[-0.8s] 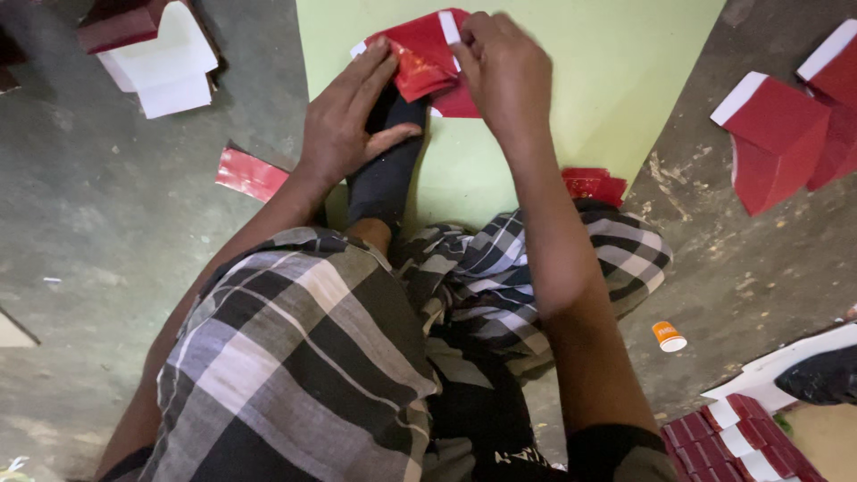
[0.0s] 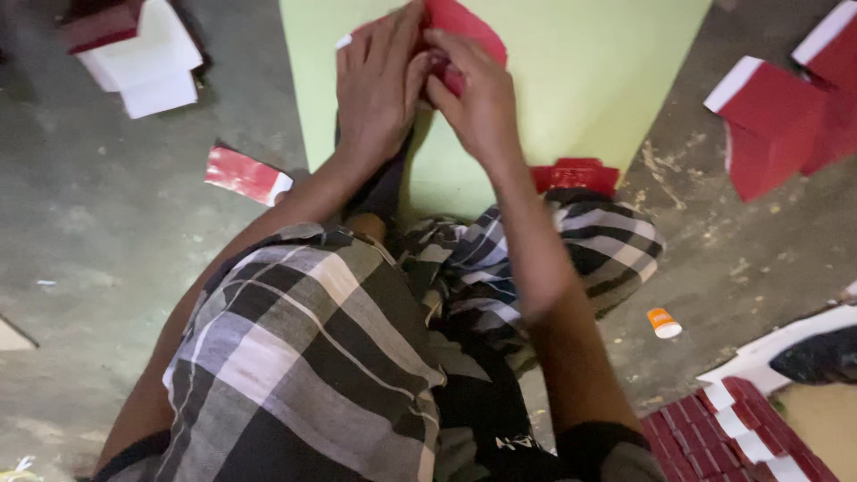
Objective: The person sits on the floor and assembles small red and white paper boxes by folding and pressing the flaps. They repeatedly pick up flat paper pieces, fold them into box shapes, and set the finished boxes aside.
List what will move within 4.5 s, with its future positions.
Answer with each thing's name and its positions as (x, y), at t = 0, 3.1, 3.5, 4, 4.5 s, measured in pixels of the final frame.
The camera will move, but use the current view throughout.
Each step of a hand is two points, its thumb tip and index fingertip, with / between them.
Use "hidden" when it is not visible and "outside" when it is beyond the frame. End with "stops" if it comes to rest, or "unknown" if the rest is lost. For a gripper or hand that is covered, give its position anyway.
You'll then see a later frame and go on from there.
stack of red and white paper box blanks: hidden outside (403, 39) outside outside
left hand: (423, 66)/(406, 4) outside (404, 56)/(413, 35) (353, 9)/outside outside
right hand: (436, 82)/(444, 40) (510, 40)/(519, 5) (434, 69)/(442, 38) (453, 49)/(532, 18) (389, 18)/outside

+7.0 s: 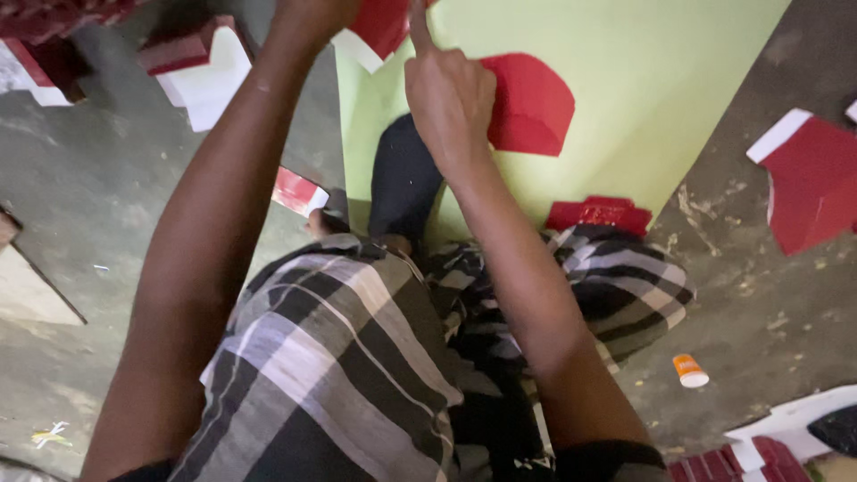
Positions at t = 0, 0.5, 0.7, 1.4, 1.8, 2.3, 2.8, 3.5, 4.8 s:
stack of red and white paper box blanks: (380, 21) outside outside outside outside outside outside (523, 97) (498, 116)
right hand: (424, 57)/outside (431, 74)/(430, 67) (417, 42)/outside outside unknown

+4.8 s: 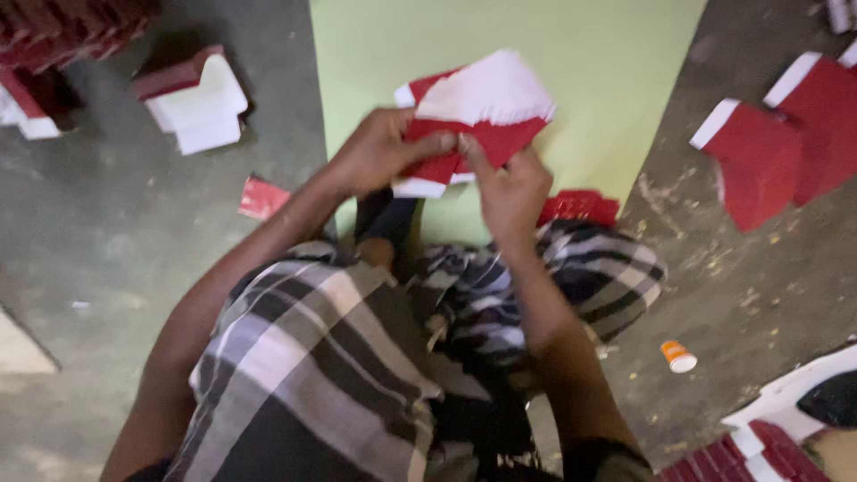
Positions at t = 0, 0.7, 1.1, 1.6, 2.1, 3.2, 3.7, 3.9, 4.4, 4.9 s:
stack of red and white paper box blanks: (471, 123) (473, 122) (469, 112) (430, 89) (442, 93) (429, 111) (431, 108) (429, 103) stops
left hand: (447, 144)/(454, 141) (442, 136)/(447, 133) (447, 125)/(453, 113) (414, 85)/(408, 73) (409, 86)/(405, 56) (415, 160)/(421, 100) (421, 154)/(420, 100) (425, 157)/(425, 78) (421, 153)/(423, 86) (417, 149)/(426, 90)
right hand: (477, 140)/(487, 137) (497, 129)/(499, 122) (483, 119)/(483, 114) (500, 115)/(491, 94) (494, 113)/(493, 97) (483, 87)/(480, 77) (484, 80)/(475, 70) (472, 92)/(473, 76) (478, 86)/(478, 78) (472, 95)/(483, 85)

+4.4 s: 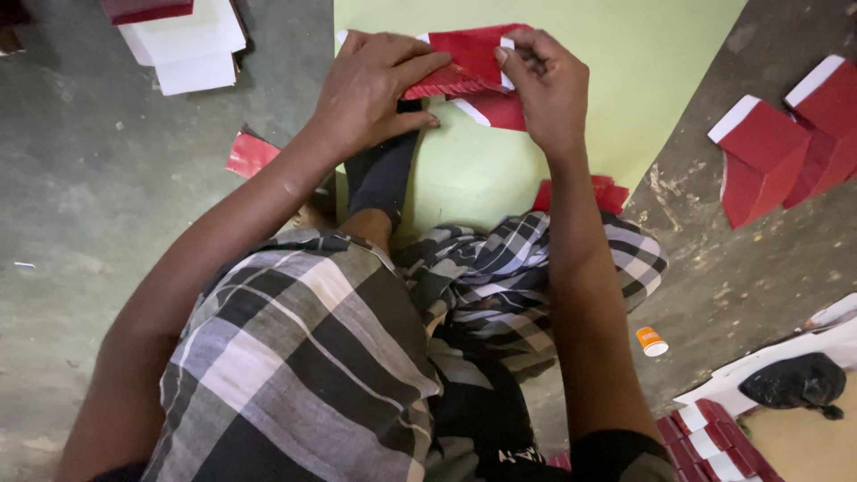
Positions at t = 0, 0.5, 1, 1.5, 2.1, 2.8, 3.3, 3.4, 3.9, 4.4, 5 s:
left hand: (432, 121)/(445, 45) (429, 116)/(447, 50) (420, 130)/(438, 62) (423, 126)/(437, 61) (422, 125)/(435, 65) (428, 123)/(436, 56) (431, 125)/(437, 57) (429, 127)/(435, 59) (430, 127)/(434, 59) (434, 130)/(435, 58) (430, 129)/(430, 52)
right hand: (501, 53)/(501, 43) (494, 61)/(506, 52) (506, 61)/(526, 53) (511, 57)/(519, 52) (494, 59)/(494, 35) (496, 48)/(515, 39) (507, 49)/(522, 42) (492, 44)/(491, 33) (491, 46)/(493, 26) (489, 33)/(491, 13) (477, 40)/(495, 26)

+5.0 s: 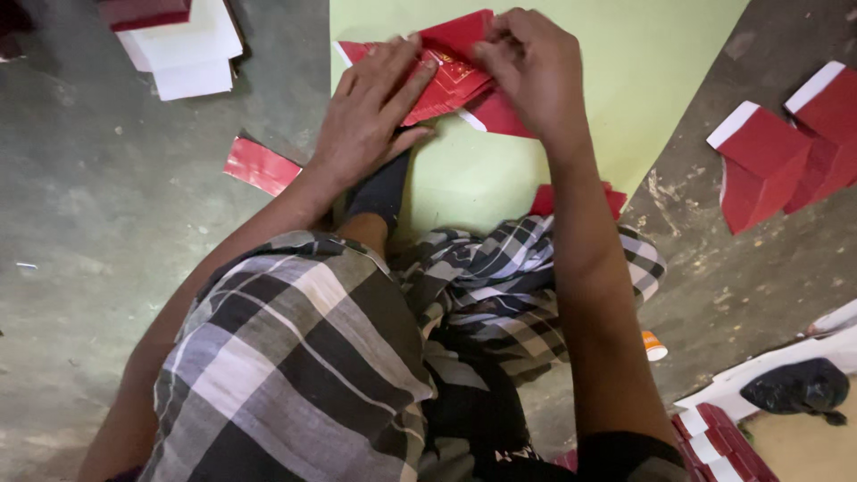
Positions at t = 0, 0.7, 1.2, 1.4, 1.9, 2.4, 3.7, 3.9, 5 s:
stack of red and white paper box blanks: (437, 66) (436, 66) (433, 64) (431, 62) (428, 59) stops
left hand: (429, 134)/(428, 59) (430, 138)/(426, 59) (432, 134)/(427, 55) (430, 134)/(425, 51) (433, 125)/(430, 54) (423, 132)/(418, 62) (394, 103)/(414, 65) (392, 101)/(411, 66) (401, 95)/(412, 58)
right hand: (476, 46)/(493, 33) (476, 46)/(497, 37) (466, 44)/(480, 32) (476, 48)/(496, 34) (476, 40)/(473, 17) (471, 39)/(477, 16) (463, 40)/(472, 19) (447, 48)/(464, 23) (469, 41)/(485, 28)

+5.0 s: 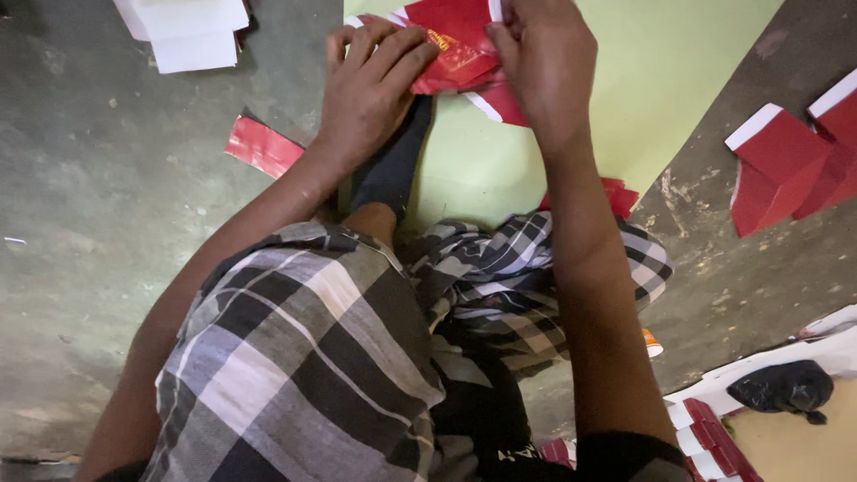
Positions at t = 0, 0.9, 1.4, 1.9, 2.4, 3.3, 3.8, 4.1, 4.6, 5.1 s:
stack of red and white paper box blanks: (439, 43) (436, 39) (433, 39) (432, 34) (428, 29) (421, 33) (419, 29) (421, 22) (415, 21) (412, 21)
left hand: (414, 79)/(428, 40) (404, 84)/(421, 42) (403, 85)/(415, 40) (397, 84)/(411, 43) (399, 81)/(410, 37) (389, 78)/(398, 36) (391, 78)/(396, 38) (387, 70)/(387, 30) stops
right hand: (488, 24)/(506, 11) (486, 25)/outside (482, 27)/(499, 18) (475, 18)/(488, 1) (466, 15)/outside (441, 12)/outside (461, 12)/outside (457, 10)/outside (441, 13)/outside (427, 6)/outside

